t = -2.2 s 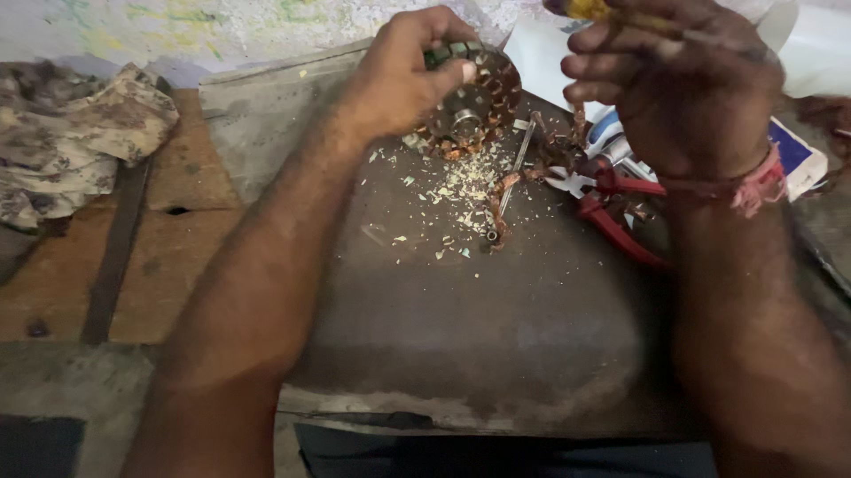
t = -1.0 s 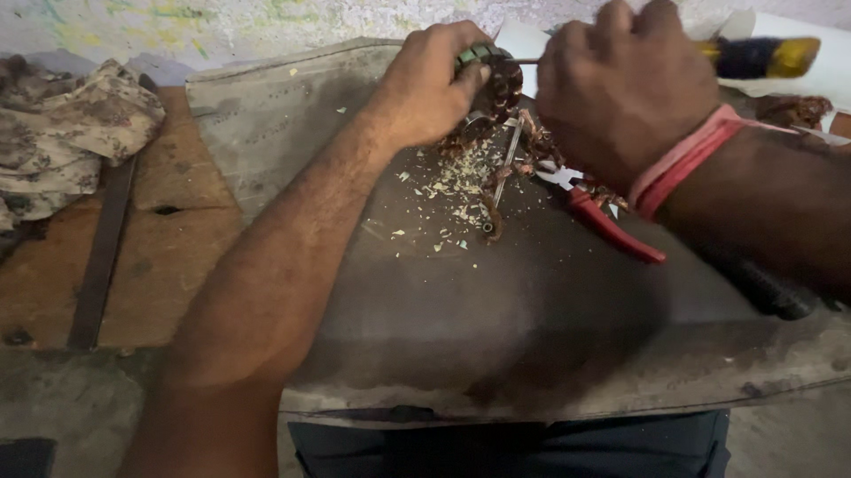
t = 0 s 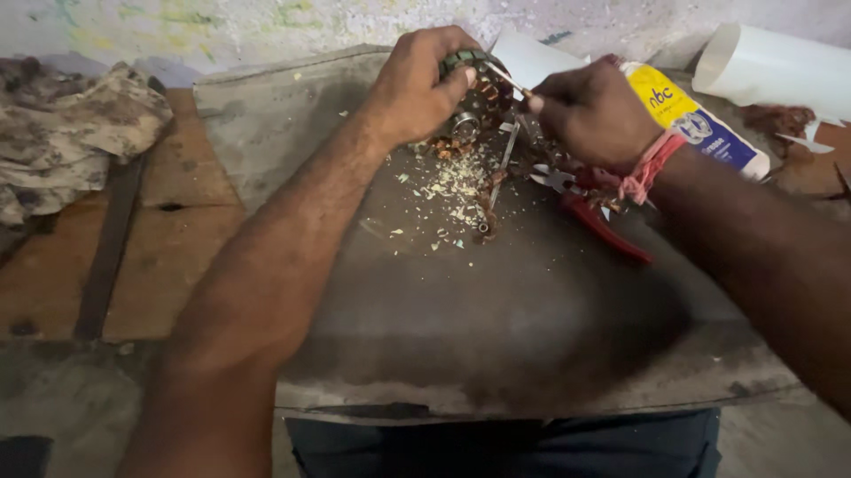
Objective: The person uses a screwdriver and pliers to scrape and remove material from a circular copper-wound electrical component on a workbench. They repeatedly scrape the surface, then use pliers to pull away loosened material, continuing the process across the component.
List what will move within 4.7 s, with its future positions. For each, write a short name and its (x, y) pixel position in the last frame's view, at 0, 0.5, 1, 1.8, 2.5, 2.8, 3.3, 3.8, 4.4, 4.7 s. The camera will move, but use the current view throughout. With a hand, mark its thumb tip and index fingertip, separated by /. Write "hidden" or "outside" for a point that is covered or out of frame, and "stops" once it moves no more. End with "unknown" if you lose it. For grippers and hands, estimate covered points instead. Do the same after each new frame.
round copper-wound motor stator: (469, 101) (469, 101) (467, 101) (462, 103) (467, 100) (467, 102) (459, 102) (468, 105) (454, 113) (449, 107)
yellow-handled screwdriver with black tape: (565, 119) (633, 52) (516, 56) (556, 123) (617, 75) (625, 21) (626, 26) (571, 115) (592, 78) (608, 75)
left hand: (469, 72)/(476, 61) (466, 76)/(472, 64) (463, 72)/(470, 57) (459, 77)/(471, 68) (461, 76)/(470, 62) (463, 77)/(473, 60) (459, 67)/(468, 54) (460, 76)/(466, 66) (448, 88)/(459, 68) (434, 80)/(449, 61)
right hand: (533, 103)/(530, 110) (533, 82)/(537, 48) (531, 88)/(532, 65) (517, 102)/(517, 116) (547, 93)/(530, 75) (519, 77)/(536, 75) (505, 67)/(508, 56) (520, 100)/(523, 100) (591, 4)/(572, 6) (584, 40)/(578, 7)

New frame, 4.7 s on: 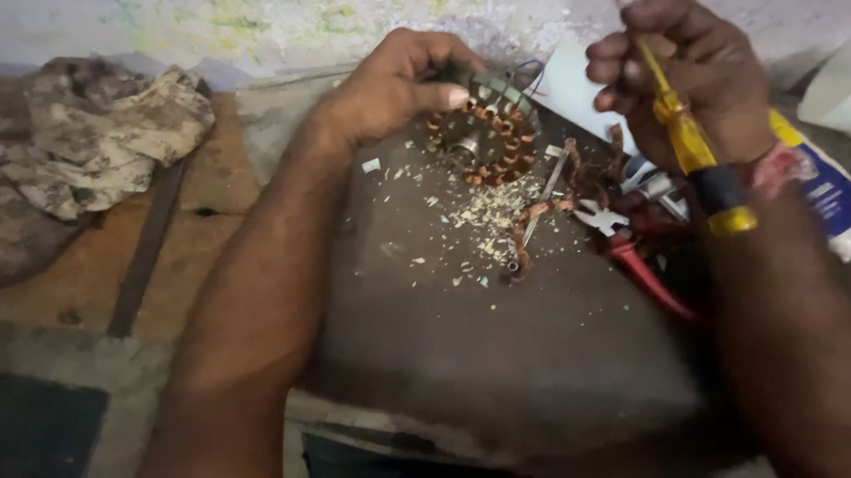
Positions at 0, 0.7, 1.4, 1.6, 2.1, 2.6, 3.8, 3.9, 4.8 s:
round copper-wound motor stator: (481, 127) (492, 128) (483, 144) (488, 152) (503, 138) (508, 120) (490, 139) stops
yellow-handled screwdriver with black tape: (668, 104) (581, 142) (617, 146) (625, 148) (622, 128) (618, 119) (705, 87) (710, 87) (750, 50)
left hand: (467, 98)/(485, 78) (459, 48)/(464, 44) (488, 95)/(478, 107) (499, 98)/(495, 107) (475, 143)/(480, 103) (496, 84)/(502, 64) (509, 109)/(527, 90) (510, 109)/(527, 92) (498, 80)/(522, 83)
right hand: (641, 62)/(636, 23) (533, 120)/(541, 91) (541, 139)/(539, 119) (541, 147)/(535, 127) (553, 125)/(556, 108) (556, 107)/(561, 72) (576, 113)/(581, 98) (579, 112)/(585, 97) (613, 70)/(609, 82)

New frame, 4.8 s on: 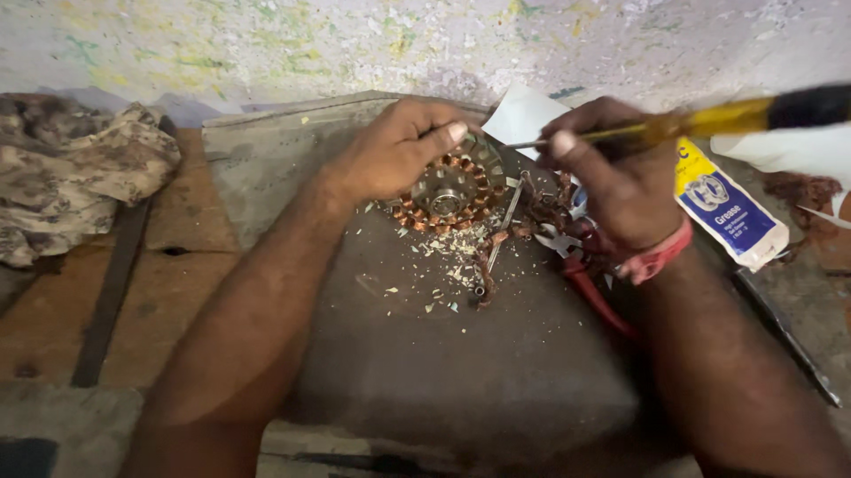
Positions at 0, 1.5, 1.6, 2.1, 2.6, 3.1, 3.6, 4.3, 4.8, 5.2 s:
round copper-wound motor stator: (449, 183) (422, 180) (423, 181) (424, 180) (418, 181) (419, 178) (424, 182) (428, 181) (432, 180) (441, 183)
yellow-handled screwdriver with black tape: (662, 127) (596, 153) (579, 167) (579, 183) (519, 234) (554, 201) (579, 165) (554, 186) (656, 116) (624, 110)
left hand: (460, 133)/(481, 134) (448, 137)/(453, 132) (450, 135)/(455, 132) (443, 137)/(447, 137) (440, 129)/(441, 130) (438, 125)/(433, 131) (449, 133)/(445, 137) (454, 131)/(446, 139) (451, 132)/(455, 105) (487, 122)/(483, 132)
right hand: (557, 136)/(554, 144) (509, 153)/(507, 154) (499, 163)/(499, 161) (499, 159)/(501, 164) (481, 198)/(473, 176) (485, 167)/(490, 173) (491, 157)/(492, 153) (490, 154)/(501, 163) (554, 112)/(551, 121) (558, 113)/(532, 137)

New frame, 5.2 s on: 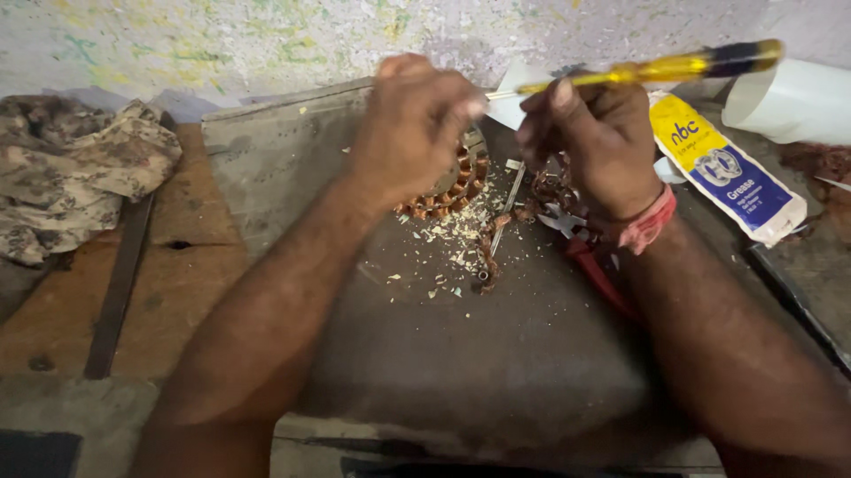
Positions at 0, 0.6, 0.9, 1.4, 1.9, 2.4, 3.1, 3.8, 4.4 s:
round copper-wound motor stator: (439, 166) (439, 166) (438, 162) (457, 137) (450, 134) (453, 144) (451, 143) stops
yellow-handled screwdriver with black tape: (628, 74) (600, 120) (604, 135) (616, 152) (601, 163) (623, 133) (607, 148) (589, 121) (605, 129)
left hand: (482, 96)/(479, 108) (452, 80)/(431, 75) (453, 132)/(439, 129) (468, 100)/(471, 95) (464, 99)/(468, 96) (466, 93)/(450, 119) (462, 96)/(474, 85) (459, 93)/(459, 101) (456, 97)/(459, 95)
right hand: (556, 82)/(530, 110) (548, 102)/(547, 93) (552, 120)/(546, 106) (547, 145)/(544, 132) (523, 155)/(518, 134) (543, 163)/(526, 123) (518, 153)/(518, 133) (528, 120)/(520, 111) (506, 152)/(506, 122)

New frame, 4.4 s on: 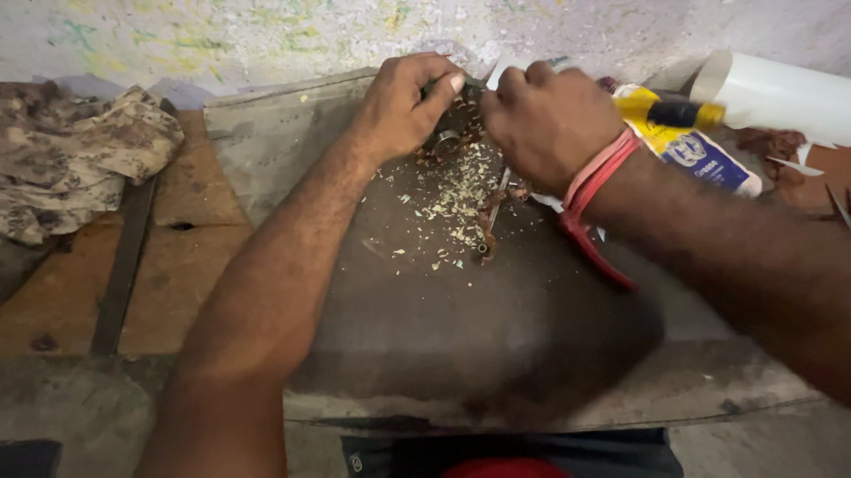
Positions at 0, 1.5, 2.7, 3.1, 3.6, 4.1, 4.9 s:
yellow-handled screwdriver with black tape: (592, 104) (577, 124) (537, 118) (570, 116) (619, 113) (596, 121) (565, 150)
left hand: (456, 79)/(457, 80) (457, 76)/(461, 77) (454, 67)/(453, 73) (449, 75)/(458, 68) (429, 66)/(442, 68) (434, 73)/(436, 76) (442, 74)/(443, 76)
right hand: (505, 126)/(504, 100) (491, 117)/(498, 98) (507, 103)/(501, 98) (529, 130)/(520, 102) (565, 74)/(548, 40) (529, 88)/(492, 106) (497, 106)/(489, 109)

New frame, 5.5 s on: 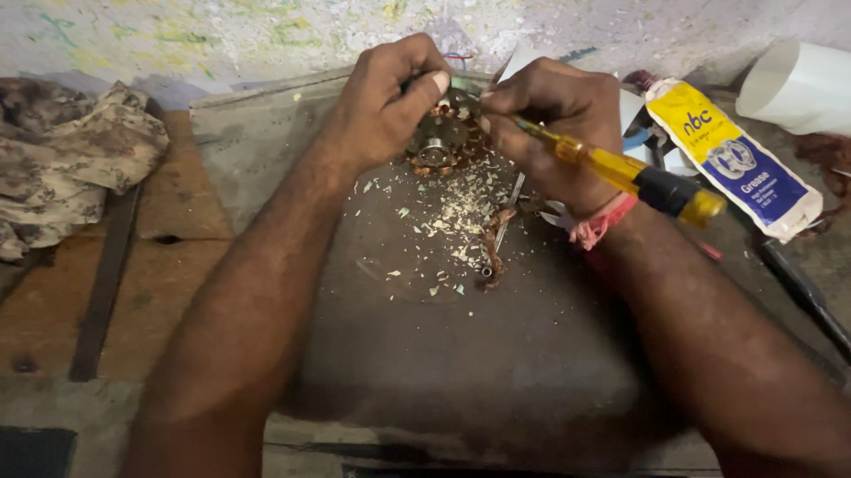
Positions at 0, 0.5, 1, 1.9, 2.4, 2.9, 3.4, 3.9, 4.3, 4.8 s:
round copper-wound motor stator: (441, 129) (441, 126) (444, 129) (448, 127) (448, 125) (441, 123) (458, 119) (466, 135) stops
yellow-handled screwdriver with black tape: (569, 149) (598, 115) (565, 159) (582, 157) (612, 122) (601, 151) (582, 165) (601, 139) (577, 142) (613, 104)
left hand: (437, 79)/(437, 88) (437, 72)/(430, 83) (445, 75)/(441, 81) (451, 69)/(446, 96) (447, 75)/(459, 72) (431, 75)/(442, 76) (442, 72)/(459, 73) (453, 82)/(462, 88) (463, 71)/(473, 78) (469, 69)/(464, 90)
right hand: (486, 113)/(495, 119) (510, 97)/(508, 98) (477, 121)/(488, 117) (504, 130)/(512, 138) (505, 139)/(525, 127) (526, 132)/(546, 127) (518, 137)/(527, 139) (538, 116)/(549, 122) (515, 114)/(531, 114) (544, 80)/(544, 97)

